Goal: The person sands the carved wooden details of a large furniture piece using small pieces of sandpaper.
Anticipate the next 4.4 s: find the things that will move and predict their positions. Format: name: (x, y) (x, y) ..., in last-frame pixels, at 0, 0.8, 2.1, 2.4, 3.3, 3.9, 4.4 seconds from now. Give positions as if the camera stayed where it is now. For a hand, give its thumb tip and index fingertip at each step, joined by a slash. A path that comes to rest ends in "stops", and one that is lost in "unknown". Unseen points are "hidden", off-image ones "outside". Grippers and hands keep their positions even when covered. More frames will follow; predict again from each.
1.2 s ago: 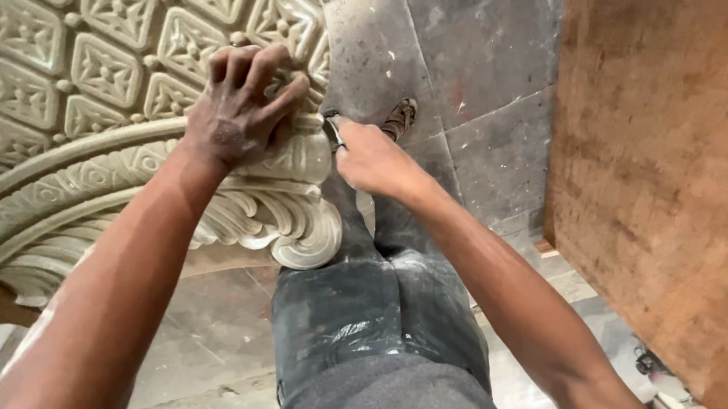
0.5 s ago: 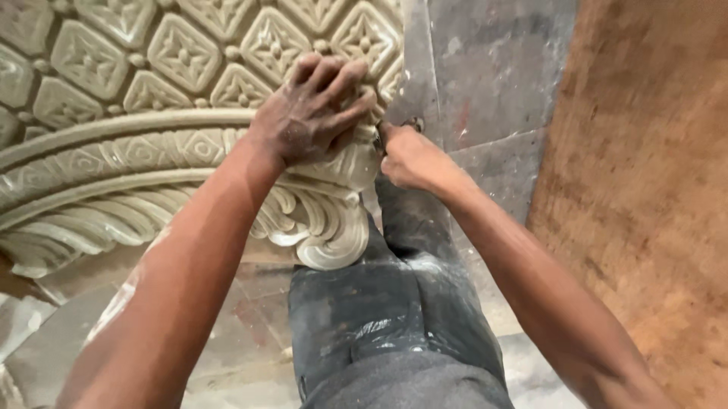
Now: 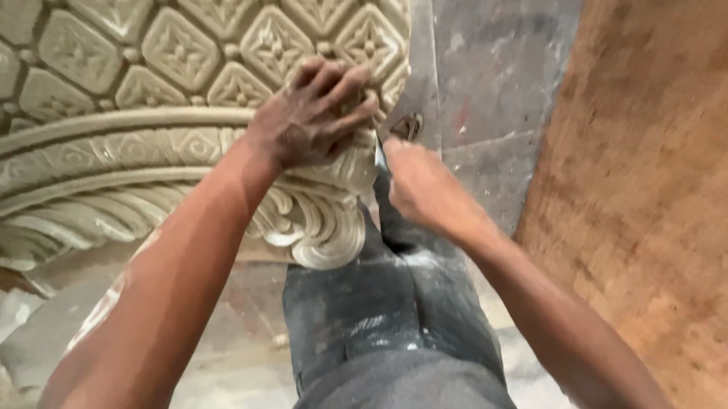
small grey folded sandpaper piece: (381, 153) (423, 126) (408, 118) (403, 114) (400, 118) (403, 115) (409, 124)
left hand: (354, 138)/(371, 106) (357, 127)/(373, 105) (358, 133)/(373, 104) (356, 130)/(372, 102) (352, 135)/(368, 103) (353, 131)/(371, 102) (344, 126)/(367, 90)
right hand: (402, 173)/(397, 166) (435, 149)/(414, 133) (392, 124)/(406, 104) (378, 125)/(402, 100) (388, 136)/(409, 105) (383, 132)/(406, 100) (400, 152)/(433, 99)

